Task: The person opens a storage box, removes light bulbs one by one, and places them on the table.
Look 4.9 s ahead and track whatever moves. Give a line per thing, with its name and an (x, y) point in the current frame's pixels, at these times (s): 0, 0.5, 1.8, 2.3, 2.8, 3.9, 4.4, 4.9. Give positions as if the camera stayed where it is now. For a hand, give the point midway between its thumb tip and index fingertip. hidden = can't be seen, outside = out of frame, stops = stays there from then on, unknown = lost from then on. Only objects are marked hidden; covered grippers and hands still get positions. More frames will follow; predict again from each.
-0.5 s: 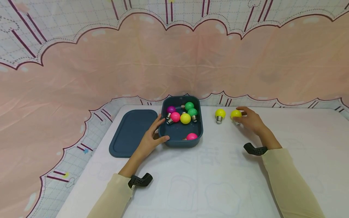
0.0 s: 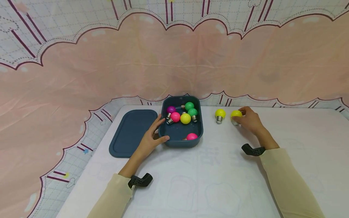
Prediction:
yellow light bulb: (185, 118) (185, 118) (185, 118) (185, 118) (185, 118) (182, 123) (180, 121) (190, 111)
right hand: (232, 114) (231, 112) (231, 110) (216, 103) (181, 112) (176, 125) (175, 123) (184, 111)

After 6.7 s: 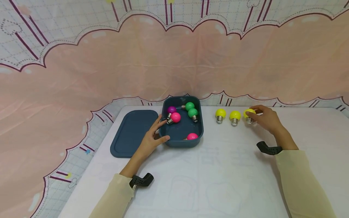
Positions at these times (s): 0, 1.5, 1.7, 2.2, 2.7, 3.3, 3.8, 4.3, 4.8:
right hand: (245, 110) (245, 111) (246, 110) (247, 104) (235, 99) (211, 96) (191, 103) (175, 111) (170, 116)

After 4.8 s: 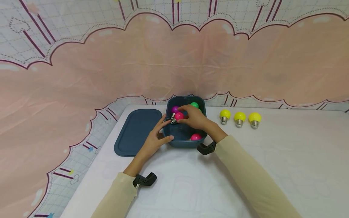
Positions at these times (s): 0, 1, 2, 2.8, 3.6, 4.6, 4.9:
pink light bulb: (179, 117) (178, 124) (197, 112) (240, 104) (271, 106) (271, 121) (269, 122)
right hand: (174, 116) (172, 125) (192, 112) (234, 102) (266, 100) (265, 115) (264, 116)

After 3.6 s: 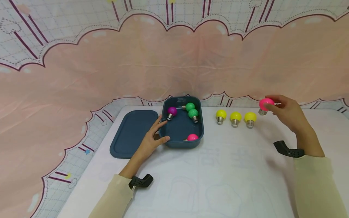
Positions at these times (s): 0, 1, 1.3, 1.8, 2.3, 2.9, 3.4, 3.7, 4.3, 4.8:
pink light bulb: (266, 106) (266, 121) (264, 122) stops
right hand: (260, 100) (260, 115) (259, 115) (259, 114) (260, 115) (261, 117) (262, 116) (263, 115) (262, 102) (241, 100)

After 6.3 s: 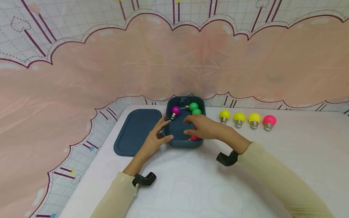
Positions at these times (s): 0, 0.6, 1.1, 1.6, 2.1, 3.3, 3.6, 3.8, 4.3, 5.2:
pink light bulb: (195, 138) (190, 139) (182, 137) (178, 135) (175, 131) (175, 128) (177, 127) (179, 125) (190, 117) (220, 123)
right hand: (180, 128) (178, 132) (177, 132) (175, 132) (173, 128) (170, 125) (172, 124) (174, 122) (185, 114) (217, 119)

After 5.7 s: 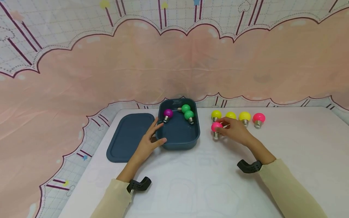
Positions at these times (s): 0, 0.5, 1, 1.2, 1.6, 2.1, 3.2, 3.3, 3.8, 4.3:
right hand: (213, 126) (212, 129) (212, 129) (212, 129) (212, 129) (211, 129) (204, 114) (200, 113) (183, 112) (174, 112)

